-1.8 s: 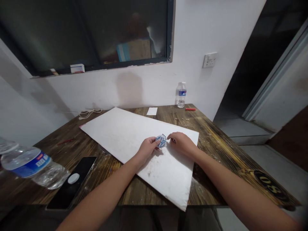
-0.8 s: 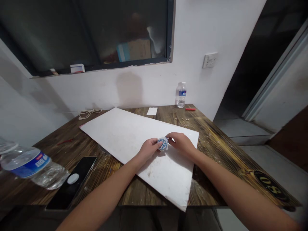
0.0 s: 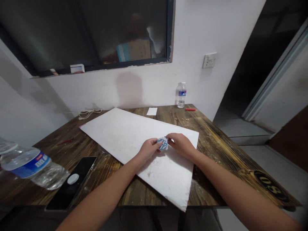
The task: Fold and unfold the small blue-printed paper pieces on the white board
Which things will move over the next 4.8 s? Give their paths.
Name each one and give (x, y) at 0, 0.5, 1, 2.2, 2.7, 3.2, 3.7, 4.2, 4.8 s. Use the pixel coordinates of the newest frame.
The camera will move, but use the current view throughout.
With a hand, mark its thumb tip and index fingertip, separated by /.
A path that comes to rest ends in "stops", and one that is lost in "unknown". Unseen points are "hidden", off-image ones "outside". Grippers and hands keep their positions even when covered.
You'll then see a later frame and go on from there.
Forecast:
right hand: (169, 140)/(165, 141) (169, 141)/(167, 143) (169, 142)/(168, 144) (171, 140)/(165, 138) (171, 132)/(171, 132) (167, 137)/(167, 136) (168, 141)/(165, 141) (168, 142)/(164, 142) (165, 142)/(162, 141)

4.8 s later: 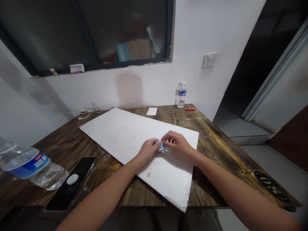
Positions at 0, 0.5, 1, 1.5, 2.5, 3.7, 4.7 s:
left hand: (164, 141)/(162, 146) (164, 142)/(162, 146) (165, 143)/(163, 147) (164, 142)/(164, 145) (160, 146)/(162, 145) (156, 146)/(159, 144) (156, 146)/(159, 145)
right hand: (165, 142)/(162, 141) (165, 142)/(162, 141) (163, 143)/(161, 142) (163, 142)/(162, 140) (164, 145)/(163, 143) (166, 145)/(165, 145) (164, 148)/(162, 146)

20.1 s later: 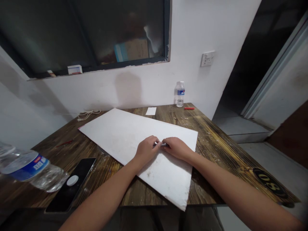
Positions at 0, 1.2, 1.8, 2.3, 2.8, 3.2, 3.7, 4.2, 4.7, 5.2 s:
left hand: (160, 143)/(160, 146) (162, 146)/(161, 148) (158, 142)/(160, 142) (157, 140)/(160, 140) (158, 144)/(159, 144) (156, 142)/(157, 143) (153, 146)/(154, 146) (155, 148)/(155, 147) (158, 147)/(159, 138) (157, 145)/(158, 139)

